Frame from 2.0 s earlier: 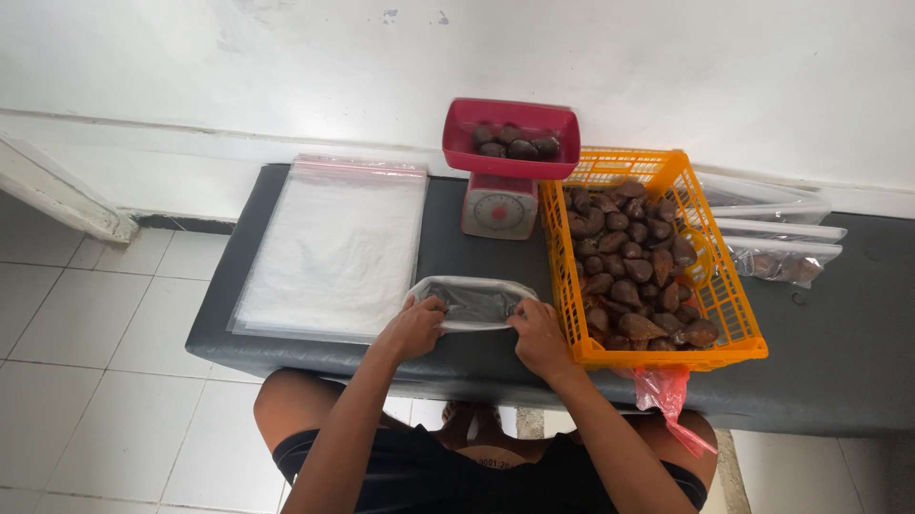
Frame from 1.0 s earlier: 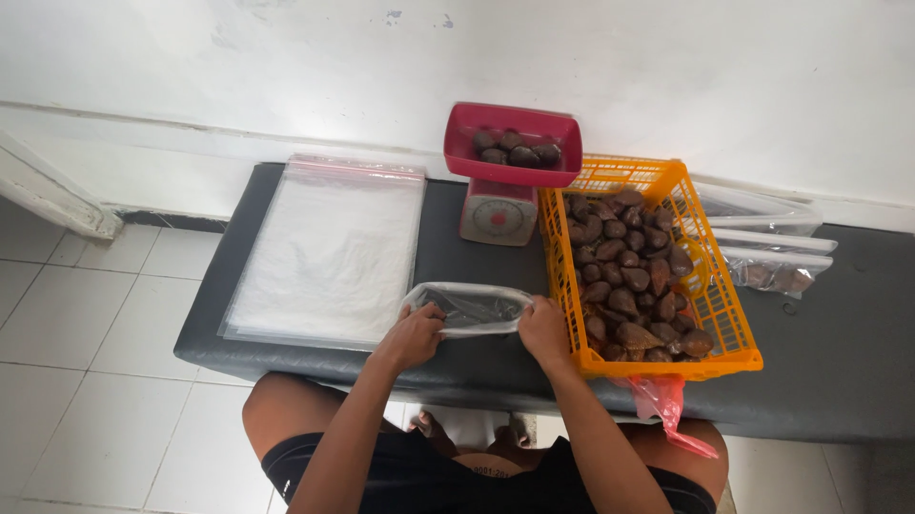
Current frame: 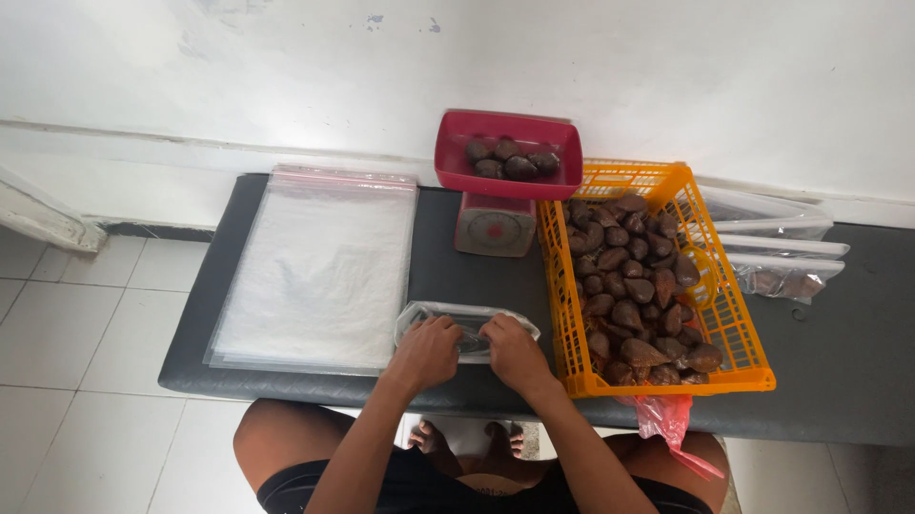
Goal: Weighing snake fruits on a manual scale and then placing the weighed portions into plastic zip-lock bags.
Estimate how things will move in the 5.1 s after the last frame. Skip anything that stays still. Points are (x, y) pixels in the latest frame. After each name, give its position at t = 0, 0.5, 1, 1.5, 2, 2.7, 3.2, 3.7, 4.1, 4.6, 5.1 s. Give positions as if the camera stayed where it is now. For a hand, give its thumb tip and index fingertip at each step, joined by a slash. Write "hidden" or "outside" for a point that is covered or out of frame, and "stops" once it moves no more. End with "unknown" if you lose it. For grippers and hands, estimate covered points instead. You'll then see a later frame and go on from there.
clear plastic zip-lock bag: (467, 330) (473, 334) (477, 329) (471, 324) (470, 321) (478, 329) (478, 325) (485, 321) (496, 319) stops
brown snake fruit: (520, 168) (520, 168) (520, 168) (519, 162) (532, 129) (472, 256) (441, 322) stops
left hand: (453, 348)/(457, 344) (455, 354)/(450, 335) (426, 320)/(417, 301) (432, 327)/(419, 304) (431, 325)/(417, 302) (426, 322)/(417, 301) (418, 323)/(415, 304) (417, 323)/(411, 307) (389, 279)/(396, 275) (505, 144)/(505, 138) (496, 154)/(492, 149)
right hand: (491, 336)/(483, 337) (500, 358)/(492, 320) (525, 256)/(524, 240) (518, 173)/(522, 148) (535, 140)/(536, 107) (463, 330)/(452, 327) (455, 329)/(455, 320) (478, 260)/(491, 270) (527, 240)/(550, 265) (520, 246)/(539, 265) (520, 245)/(535, 263)

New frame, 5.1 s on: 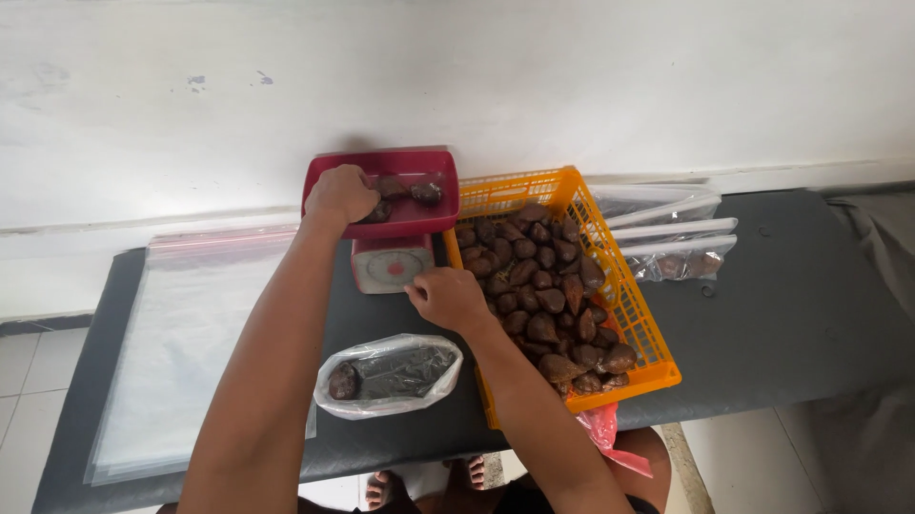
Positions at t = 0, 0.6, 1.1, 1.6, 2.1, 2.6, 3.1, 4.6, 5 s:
brown snake fruit: (376, 211) (377, 301) (378, 374) stops
brown snake fruit: (358, 193) (358, 193) (358, 193) (358, 193) (358, 193) (358, 193) (368, 185) (396, 377) (395, 379)
left hand: (369, 198)/(368, 191) (374, 192)/(367, 168) (372, 387)/(370, 364) (379, 375)/(358, 372) (384, 391)/(365, 368) (381, 324)/(383, 321) (364, 194)/(361, 184) (401, 388)/(392, 385) (399, 399)/(390, 390)
right hand: (413, 286)/(432, 303) (415, 284)/(434, 300) (411, 286)/(431, 298) (413, 286)/(433, 299) (415, 285)/(434, 299) (417, 281)/(427, 292) (421, 278)/(417, 281) stops

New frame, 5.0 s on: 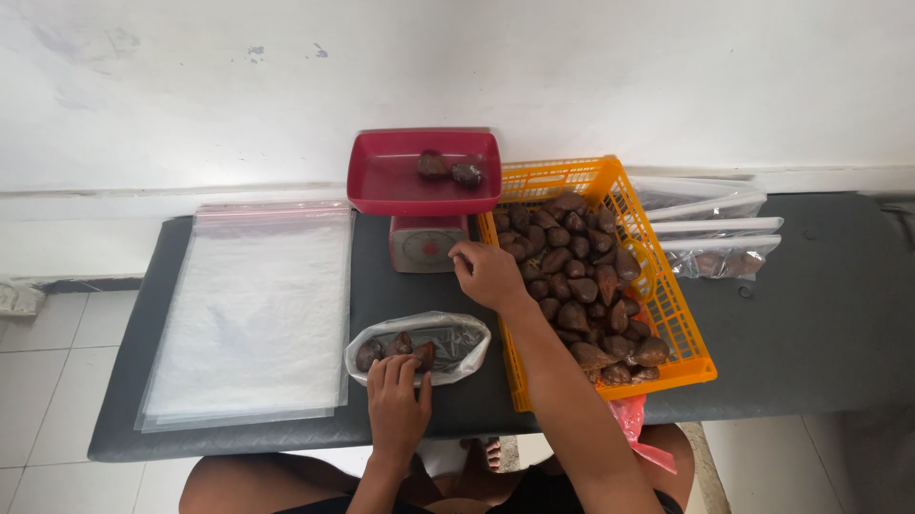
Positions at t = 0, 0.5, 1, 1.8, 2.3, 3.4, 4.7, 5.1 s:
brown snake fruit: (466, 174) (466, 174) (466, 174) (457, 169) (438, 249) (429, 334) stops
left hand: (428, 373)/(419, 363) (381, 363)/(369, 347) (377, 369)/(366, 351) (377, 366)/(369, 350) (379, 364)/(370, 347) (381, 361)/(372, 346) (431, 170)/(434, 160) (432, 176)/(429, 159)
right hand: (458, 258)/(452, 258) (459, 256)/(451, 254) (464, 239)/(455, 236) (466, 177)/(467, 172) (426, 252)/(426, 231) (434, 323)/(432, 320) (465, 266)/(461, 265) (467, 265)/(462, 264)

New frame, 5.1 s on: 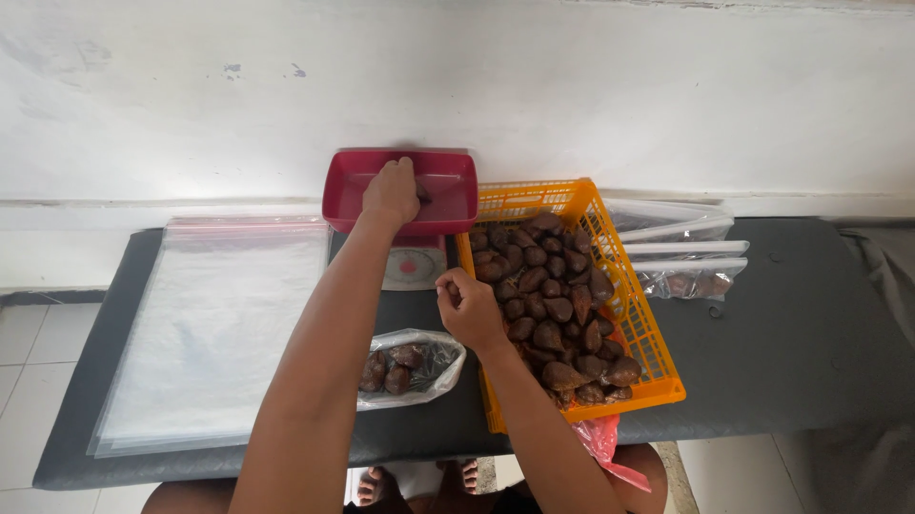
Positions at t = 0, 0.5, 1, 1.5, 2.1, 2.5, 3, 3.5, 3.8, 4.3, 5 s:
clear plastic zip-lock bag: (402, 368) (402, 368) (402, 368) (388, 373) (384, 374) (356, 371) (371, 373) (354, 371) (360, 364) (360, 352) (354, 359)
brown snake fruit: (343, 378) (343, 378) (343, 378) (343, 378) (336, 386) (308, 393) (324, 398) hidden hidden hidden hidden
brown snake fruit: (373, 371) (373, 371) (373, 371) (373, 371) (364, 381) (338, 383) (351, 389) hidden hidden hidden hidden
brown snake fruit: (397, 378) (397, 378) (397, 378) (397, 378) (387, 386) (360, 385) (373, 392) hidden hidden hidden hidden
brown snake fruit: (407, 356) (407, 356) (407, 356) (407, 356) (394, 361) (364, 359) (379, 365) hidden hidden hidden hidden
brown snake fruit: (420, 193) (404, 247) (426, 381) (422, 381) (415, 382) (385, 372) (401, 380) hidden hidden hidden hidden
left hand: (410, 199)/(407, 181) (407, 265)/(386, 240) (433, 394)/(410, 384) (331, 378)/(311, 374) (327, 386)/(325, 384) (286, 392)/(302, 398) (318, 413)/(311, 397) (261, 411)/(266, 399) (283, 404)/(290, 401) (283, 392)/(286, 380) (256, 405)/(259, 395)
right hand: (442, 288)/(438, 287) (444, 286)/(439, 286) (442, 294)/(439, 296) (445, 334)/(447, 337) (423, 346)/(436, 345) (408, 354)/(396, 337) (429, 341)/(413, 312) (434, 327)/(423, 321) (423, 319)/(420, 322) (427, 315)/(418, 309) (444, 314)/(432, 312)

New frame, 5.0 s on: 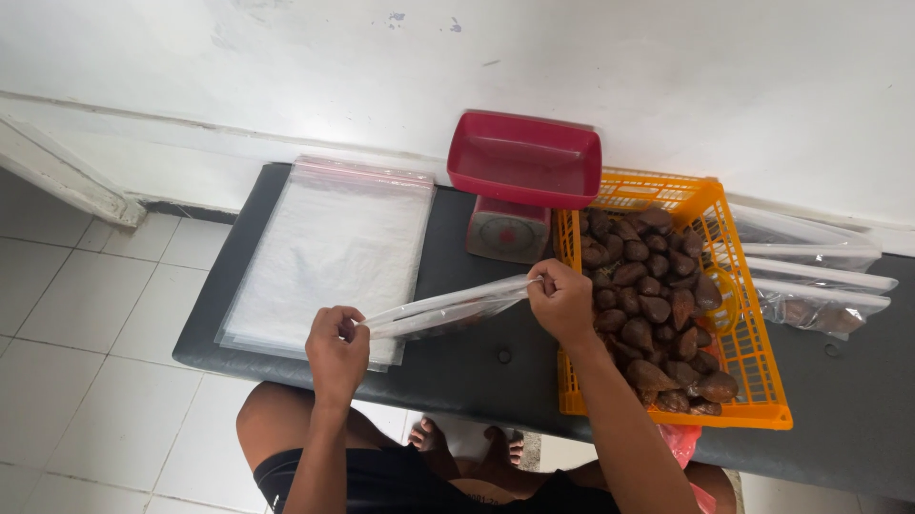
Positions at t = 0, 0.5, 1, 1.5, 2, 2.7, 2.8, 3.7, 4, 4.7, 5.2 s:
clear plastic zip-lock bag: (448, 310) (455, 306) (459, 312) (455, 309) (462, 303) (467, 308) (467, 307) (471, 310) (471, 308) (476, 301) (487, 307)
left hand: (357, 332)/(362, 324) (367, 319)/(375, 317) (399, 334)/(394, 318) (371, 324)/(375, 322) (380, 316)/(385, 321) (375, 321)/(375, 305) (383, 317)/(386, 312) (404, 331)/(399, 313) (376, 320)/(382, 310) (394, 311)/(401, 305) (429, 324)/(429, 322)
right hand: (538, 285)/(528, 280) (536, 283)/(536, 281) (526, 289)/(530, 279) (550, 282)/(537, 278) (535, 288)/(533, 280) (569, 276)/(560, 266) (563, 273)/(552, 271) (547, 285)/(549, 275) (575, 277)/(571, 265) (558, 270)/(559, 260) (569, 282)/(555, 266)

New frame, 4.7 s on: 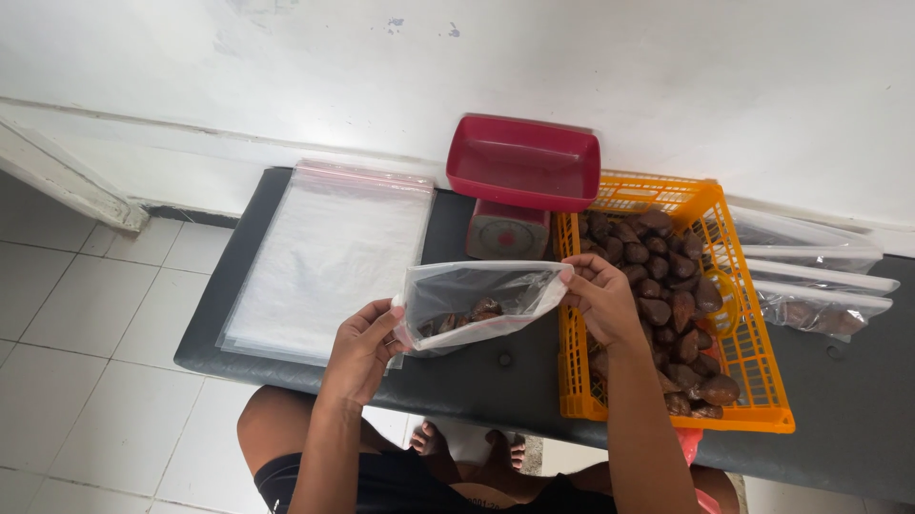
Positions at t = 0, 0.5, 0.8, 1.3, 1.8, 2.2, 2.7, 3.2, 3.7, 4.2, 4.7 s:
clear plastic zip-lock bag: (479, 303) (490, 308) (490, 308) (489, 299) (484, 310) (497, 321) (482, 309) (484, 313) (489, 313) (485, 331) (477, 320)
left hand: (397, 312)/(404, 307) (432, 326)/(432, 323) (415, 321)/(415, 318) (412, 326)/(410, 317) (374, 297)/(386, 297) (381, 321)/(389, 307) (391, 311)/(392, 312) (378, 295)/(381, 293) (410, 309)/(410, 313) (396, 315)/(406, 327) (395, 312)/(396, 306)
right hand: (561, 272)/(562, 263) (573, 284)/(559, 269) (570, 280)/(564, 269) (565, 282)/(569, 259) (595, 295)/(587, 296) (617, 309)/(603, 299) (590, 303)/(592, 302) (594, 298)/(588, 309) (593, 306)/(588, 303) (573, 311)/(564, 304) (583, 322)/(579, 300)

